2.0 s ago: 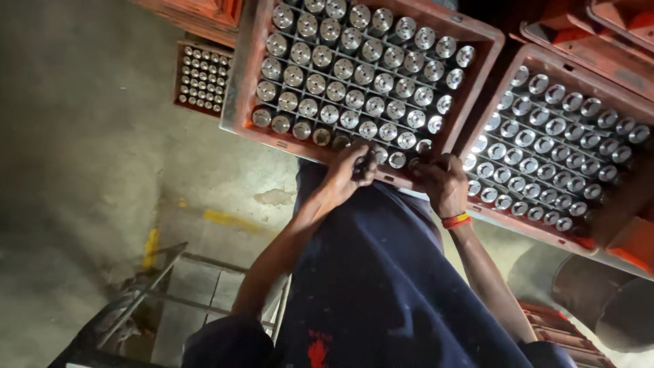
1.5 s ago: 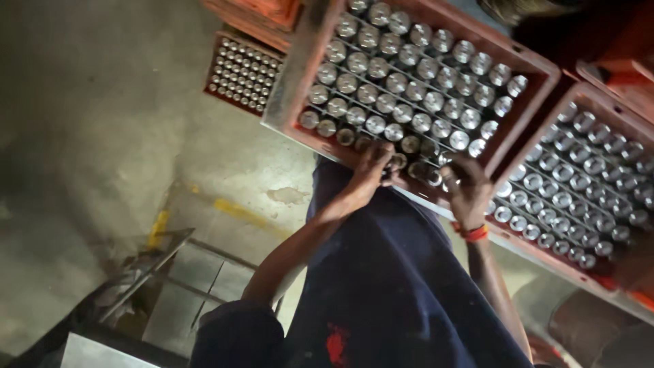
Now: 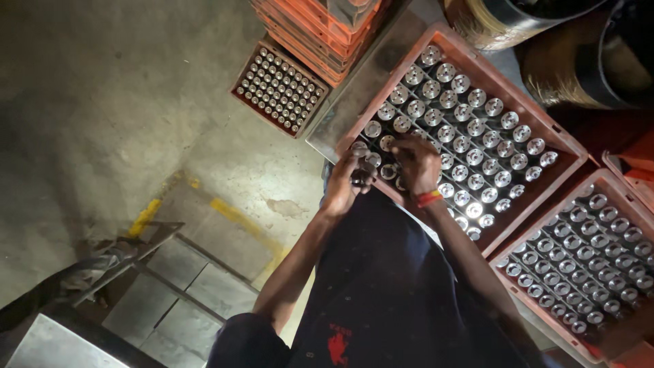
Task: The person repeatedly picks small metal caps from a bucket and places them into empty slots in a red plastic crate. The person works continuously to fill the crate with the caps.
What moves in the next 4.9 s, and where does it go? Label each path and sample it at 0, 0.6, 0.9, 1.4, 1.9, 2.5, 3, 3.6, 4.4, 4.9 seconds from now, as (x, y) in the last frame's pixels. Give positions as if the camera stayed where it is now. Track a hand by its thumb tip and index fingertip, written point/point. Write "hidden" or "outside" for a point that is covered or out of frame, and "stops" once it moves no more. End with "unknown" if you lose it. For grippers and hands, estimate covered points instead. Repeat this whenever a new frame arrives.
handful of small metal caps: (361, 174) (380, 185) (369, 177) (396, 180) (352, 178) (338, 188) (335, 178) (337, 188) (382, 177) (383, 182)
left hand: (352, 156)/(365, 156) (383, 164)/(394, 162) (362, 163)/(376, 164) (398, 170)/(401, 163) (341, 156)/(358, 163) (325, 171)/(343, 170) (325, 159)/(344, 164) (332, 172)/(340, 174) (386, 168)/(394, 159) (382, 166)/(388, 168)
right hand: (395, 146)/(397, 141) (401, 177)/(402, 168) (404, 157)/(405, 152) (399, 181)/(396, 172) (423, 170)/(425, 162) (388, 183)/(397, 175) (388, 178)/(396, 169) (380, 177)/(390, 175) (422, 163)/(422, 162) (426, 183)/(427, 178)

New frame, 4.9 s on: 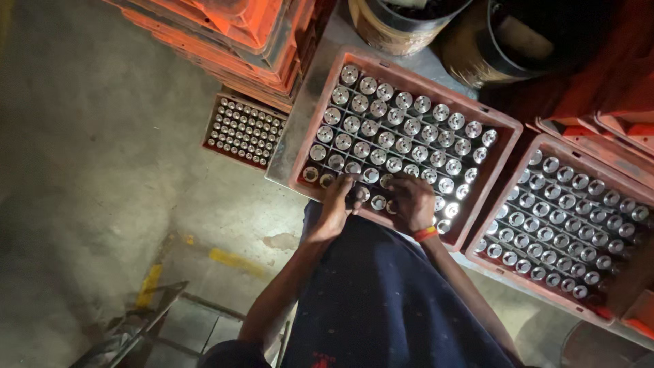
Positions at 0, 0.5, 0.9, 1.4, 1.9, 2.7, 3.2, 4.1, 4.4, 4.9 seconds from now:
handful of small metal caps: (356, 194) (379, 202) (359, 207) (390, 208) (382, 210) (376, 214) (358, 193) (356, 177) (358, 178) (367, 172)
handful of small metal caps: hidden hidden hidden hidden hidden hidden hidden outside outside (440, 71)
left hand: (351, 180)/(357, 180) (387, 198)/(392, 192) (356, 189)/(362, 194) (395, 199)/(397, 194) (385, 194)/(387, 195) (383, 202)/(384, 203) (362, 178)/(361, 175) (356, 162)/(360, 163) (357, 157)/(361, 160) (363, 161)/(369, 158)
right hand: (395, 185)/(394, 181) (390, 206)/(387, 195) (399, 192)/(401, 188) (398, 211)/(396, 203) (419, 184)/(421, 179) (423, 201)/(426, 198) (536, 23)/(536, 23) outside outside (457, 38)/(447, 47)

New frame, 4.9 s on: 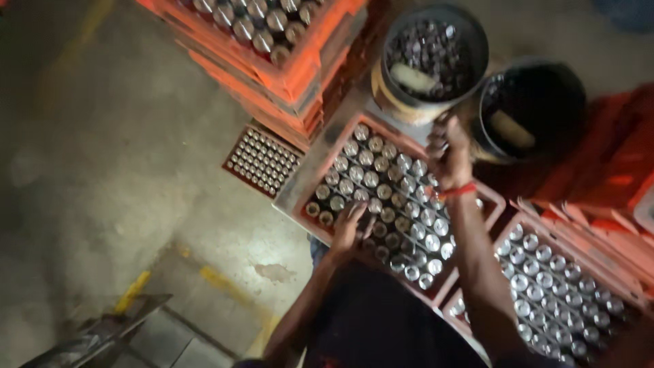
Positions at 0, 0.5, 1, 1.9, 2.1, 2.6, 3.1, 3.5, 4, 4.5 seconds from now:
handful of small metal caps: (438, 143) (393, 270) (371, 250) (333, 230) (317, 218) (343, 216) (332, 221) (341, 221) (343, 227) (358, 232)
left hand: (361, 208)/(367, 206) (400, 243)/(411, 249) (371, 234)/(381, 241) (325, 214)/(337, 219) (309, 204)/(318, 210) (335, 199)/(343, 201) (326, 205)/(335, 209) (341, 202)/(346, 207) (340, 208)/(346, 217) (356, 215)/(361, 228)
right hand: (455, 120)/(446, 125) (406, 253)/(410, 248) (427, 274)/(430, 269) (365, 209)/(369, 200) (352, 182)/(353, 177) (347, 214)/(349, 204) (366, 189)/(365, 186) (366, 191)/(367, 184) (377, 204)/(380, 198) (371, 221)/(366, 213)

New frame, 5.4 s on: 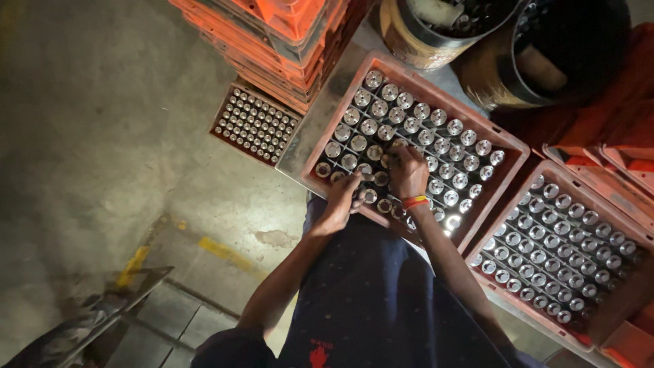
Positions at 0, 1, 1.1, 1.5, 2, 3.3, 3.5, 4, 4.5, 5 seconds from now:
handful of small metal caps: (360, 194) (375, 195) (382, 202) (373, 208) (393, 211) (389, 213) (393, 213) (384, 212) (378, 204) (361, 195)
left hand: (360, 174)/(371, 179) (377, 185)/(382, 180) (386, 189)/(386, 180) (378, 198)/(380, 200) (398, 204)/(401, 191) (393, 198)/(394, 205) (399, 198)/(403, 203) (385, 185)/(403, 189) (362, 168)/(403, 165) (351, 163)/(387, 155)
right hand: (388, 155)/(393, 149) (405, 176)/(406, 169) (392, 199)/(394, 185) (417, 184)/(420, 179) (400, 206)/(398, 199) (437, 195)/(440, 190) (438, 186)/(445, 183) (452, 214)/(454, 209) (463, 196)/(466, 193) (367, 206)/(366, 198)

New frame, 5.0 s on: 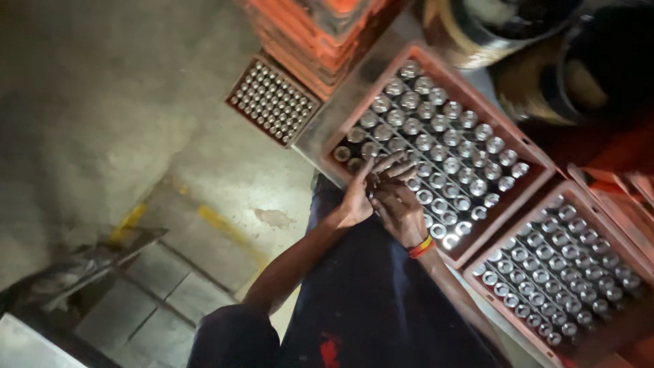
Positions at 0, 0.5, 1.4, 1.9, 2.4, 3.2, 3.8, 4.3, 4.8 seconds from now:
handful of small metal caps: hidden hidden hidden hidden hidden hidden outside (503, 2) (473, 97)
left hand: (368, 153)/(404, 151) (348, 140)/(392, 137) (303, 130)/(345, 118) (345, 136)/(383, 132) (327, 138)/(364, 133) (345, 132)/(331, 123) (338, 130)/(320, 120) (339, 130)/(323, 123) (350, 144)/(333, 122)
right hand: (376, 200)/(377, 191) (367, 188)/(367, 172) (393, 113)/(395, 108) (376, 155)/(377, 143) (403, 120)/(405, 116) outside outside outside (500, 79)/(489, 80)

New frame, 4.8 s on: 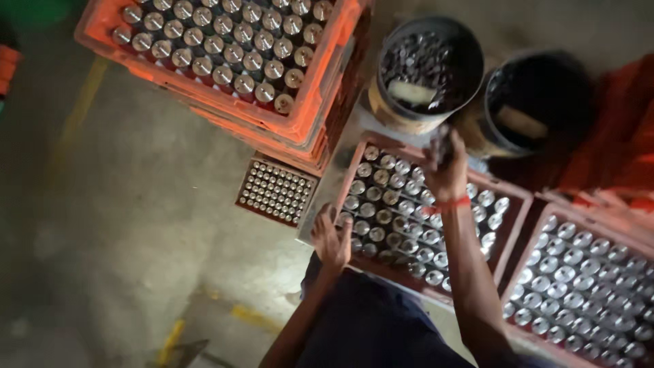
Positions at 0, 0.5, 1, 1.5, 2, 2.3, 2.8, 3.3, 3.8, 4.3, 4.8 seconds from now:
handful of small metal caps: (438, 151) (387, 259) (363, 240) (365, 239) (371, 243) (370, 239) (382, 247) (382, 242) (385, 250) (394, 250) (389, 255)
left hand: (348, 219)/(328, 204) (392, 233)/(410, 241) (356, 222)/(368, 220) (365, 220)/(376, 217) (373, 225)/(378, 231) (374, 221)/(377, 226) (380, 229)/(390, 235) (386, 229)/(390, 224) (383, 232)/(394, 234) (401, 241)/(404, 235) (389, 236)/(397, 244)
right hand: (455, 131)/(446, 135) (384, 246)/(386, 243) (411, 204)/(417, 196) (400, 194)/(404, 190) (419, 215)/(422, 208) (411, 196)/(412, 192) (422, 229)/(425, 222) (426, 210)/(429, 204) (441, 227)/(447, 220) (436, 225)/(436, 219) (454, 222)/(456, 219)

